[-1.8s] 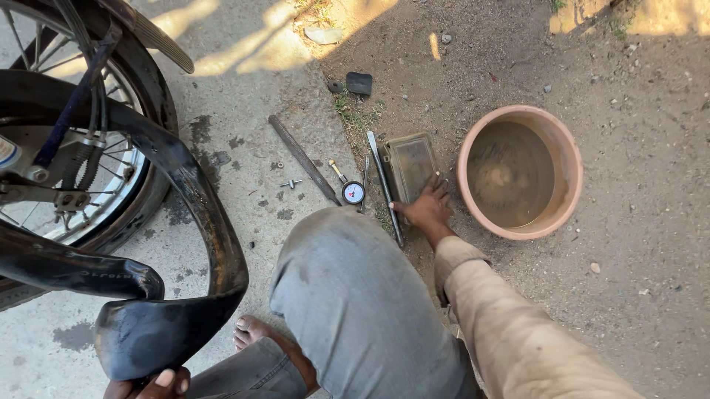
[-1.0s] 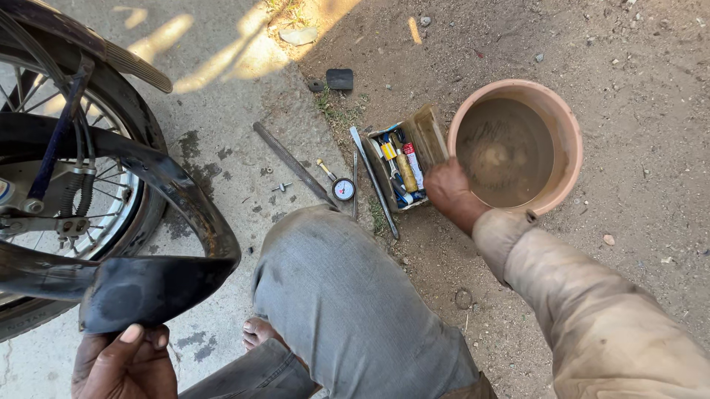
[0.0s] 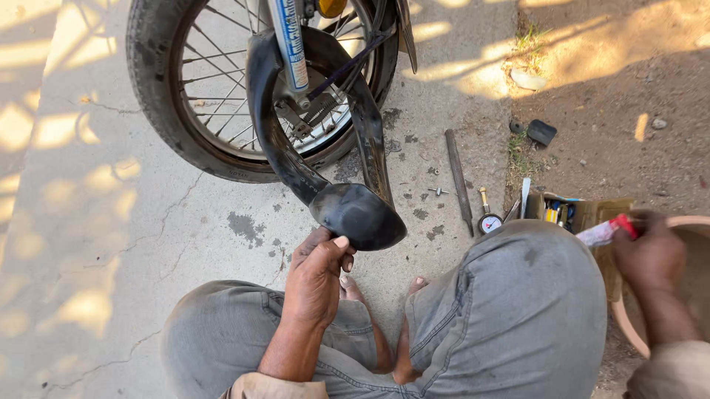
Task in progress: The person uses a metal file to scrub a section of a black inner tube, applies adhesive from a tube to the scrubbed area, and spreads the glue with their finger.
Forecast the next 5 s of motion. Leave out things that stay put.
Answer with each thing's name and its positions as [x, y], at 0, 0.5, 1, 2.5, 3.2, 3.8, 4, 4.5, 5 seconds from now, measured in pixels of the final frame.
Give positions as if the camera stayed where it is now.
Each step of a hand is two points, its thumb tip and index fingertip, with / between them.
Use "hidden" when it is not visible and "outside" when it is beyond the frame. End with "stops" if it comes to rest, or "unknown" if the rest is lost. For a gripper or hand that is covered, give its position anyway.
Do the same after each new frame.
black rubber inner tube: [357, 214] [324, 232] [296, 229] [334, 218] [315, 224] [295, 220] [293, 222] [303, 219] [319, 221]
red and white adhesive tube: [605, 231] [470, 213] [346, 254] [339, 260] [312, 270] [284, 277] [307, 263] [331, 283] [344, 214]
small black adhesive cap: hidden [535, 171] [400, 226] [360, 250] [324, 267] hidden hidden hidden hidden
left hand: [337, 241]/[343, 238] [313, 246]/[326, 250] [310, 256]/[317, 237] [331, 235]/[339, 227] [308, 243]/[314, 232] [285, 247]/[294, 220] [282, 249]/[292, 222] [298, 252]/[305, 226] [297, 227]/[313, 240]
right hand: [619, 226]/[636, 218] [436, 249]/[440, 228] [347, 257]/[350, 236] [355, 263]/[365, 246] [326, 277]/[335, 267] [298, 290]/[284, 280] [309, 281]/[293, 282] [319, 245]/[317, 267] [360, 202]/[362, 200]

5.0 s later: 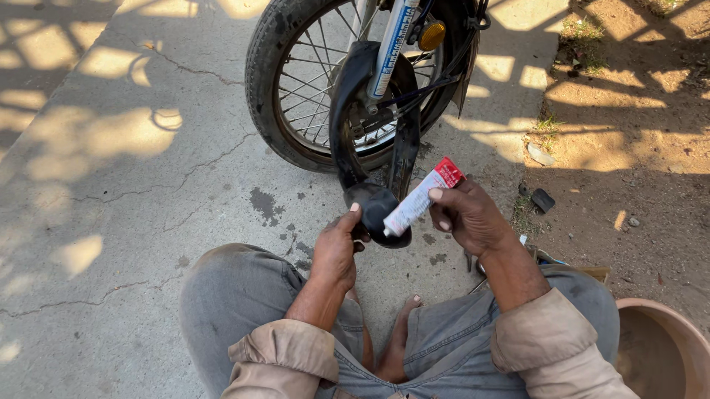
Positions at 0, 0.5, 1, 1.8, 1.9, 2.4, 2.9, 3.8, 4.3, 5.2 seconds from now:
red and white adhesive tube: [422, 197] [422, 180] [420, 181] [414, 186] [414, 183] [438, 169] [443, 182] [360, 239] [376, 230] [382, 240]
left hand: [355, 208]/[364, 223] [354, 203]/[366, 220] [354, 203]/[367, 220] [355, 203]/[368, 220] [357, 203]/[369, 221] [356, 204]/[367, 221] [402, 235]/[374, 204] [383, 233]/[374, 216] [388, 233]/[375, 209] [390, 236]/[380, 211]
right hand: [435, 191]/[432, 192] [425, 185]/[431, 173] [423, 186]/[429, 176] [415, 190]/[421, 179] [416, 187]/[422, 176] [447, 168]/[451, 168] [466, 192]/[452, 188] [435, 225]/[428, 228] [402, 220]/[395, 206] [379, 231]/[400, 231]

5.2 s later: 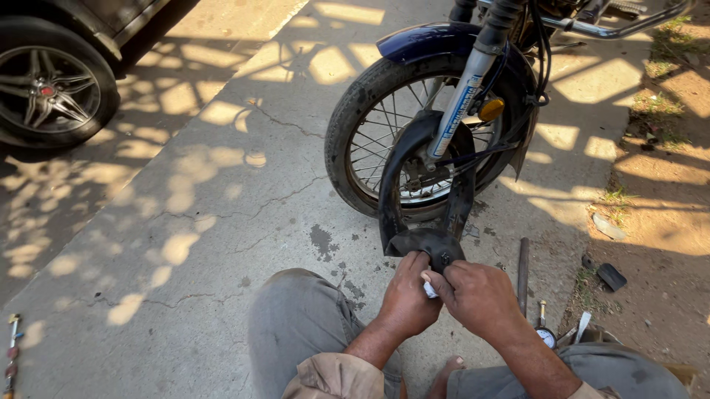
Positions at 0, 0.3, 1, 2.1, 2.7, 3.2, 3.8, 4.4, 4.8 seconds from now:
black rubber inner tube: [433, 245] [427, 247] [420, 250] [416, 245] stops
red and white adhesive tube: [429, 289] [431, 288] [455, 270] [474, 249] [470, 247] [468, 247] [470, 243] [464, 244] [470, 247]
left hand: [438, 287]/[431, 260] [438, 288]/[429, 262] [457, 292]/[418, 259] [405, 247]/[418, 253] stops
right hand: [427, 280]/[448, 283] [428, 281]/[449, 286] [476, 259]/[483, 254] [448, 261]/[455, 243] [443, 261]/[449, 242] [442, 261]/[449, 242] [444, 258]/[450, 241] [437, 257]/[443, 239] [445, 262]/[450, 248]

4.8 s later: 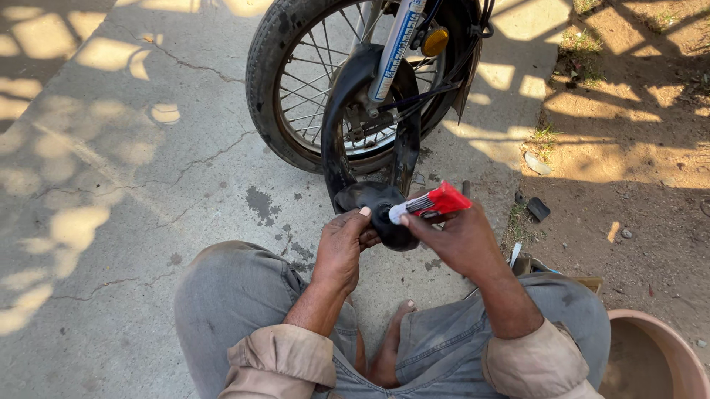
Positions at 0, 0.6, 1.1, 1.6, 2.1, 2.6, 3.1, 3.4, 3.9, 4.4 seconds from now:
black rubber inner tube: [377, 204] [374, 202] [381, 205] [374, 203] [389, 211] [399, 215] [392, 213] [393, 216] [391, 216] [382, 215]
red and white adhesive tube: [429, 203] [424, 205] [432, 197] [423, 198] [445, 196] [453, 207] [444, 209] [443, 212] [443, 211] [458, 199]
left hand: [365, 210]/[377, 218] [367, 210]/[380, 220] [367, 214]/[380, 220] [364, 213]/[377, 221] [385, 210]/[392, 216] [393, 214]/[401, 221] [386, 216]/[395, 224] [386, 220]/[394, 228] [386, 220]/[395, 231] [370, 217]/[380, 227]
right hand: [405, 221]/[409, 205] [396, 220]/[402, 198] [408, 211]/[413, 199] [395, 210]/[403, 193] [421, 209]/[427, 212] [424, 223]/[433, 215] [421, 225]/[429, 212] [420, 231]/[427, 219] [419, 227]/[427, 206] [429, 212]/[435, 199]

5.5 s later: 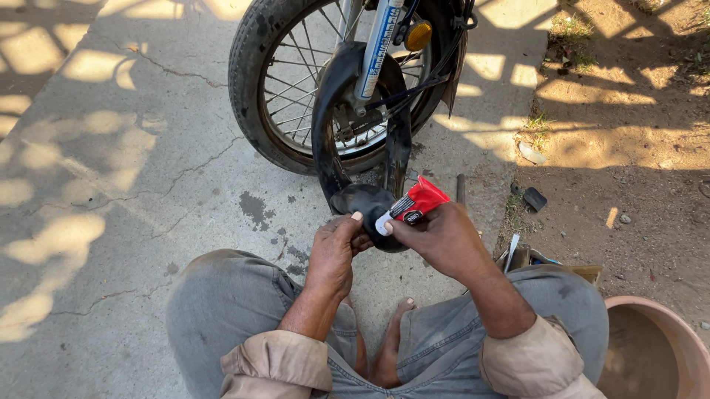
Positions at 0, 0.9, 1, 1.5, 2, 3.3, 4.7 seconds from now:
black rubber inner tube: [368, 205] [374, 208] [377, 209] [374, 205] [375, 206] [373, 203] [382, 214]
red and white adhesive tube: [410, 206] [429, 197] [433, 194] [427, 192] [413, 206] [425, 196] [586, 161]
right hand: [392, 220]/[401, 212] [403, 214]/[409, 214] [405, 215]/[411, 212] [402, 208]/[408, 207] [396, 219]/[402, 213] [396, 217]/[404, 209] [588, 167]/[556, 170]

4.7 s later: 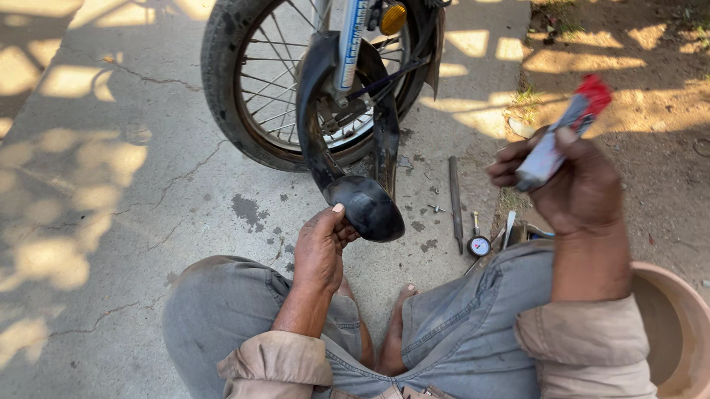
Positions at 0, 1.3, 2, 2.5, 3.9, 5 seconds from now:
black rubber inner tube: [365, 204] [364, 216] [373, 211] [380, 208] [331, 199] [349, 200]
red and white adhesive tube: [560, 135] [529, 274] [529, 274] [529, 274] hidden hidden
small tire patch: hidden hidden hidden [563, 261] [367, 226] [393, 226]
left hand: [336, 206]/[347, 213] [340, 204]/[343, 202] [342, 200]/[351, 199] [345, 202]/[355, 202] [349, 232]/[323, 207] [372, 235]/[344, 206]
right hand: [563, 141]/[532, 147] [550, 249]/[550, 247] [555, 249]/[555, 259] [568, 255]/[566, 266] [379, 221]/[371, 219] [405, 216]/[398, 209]

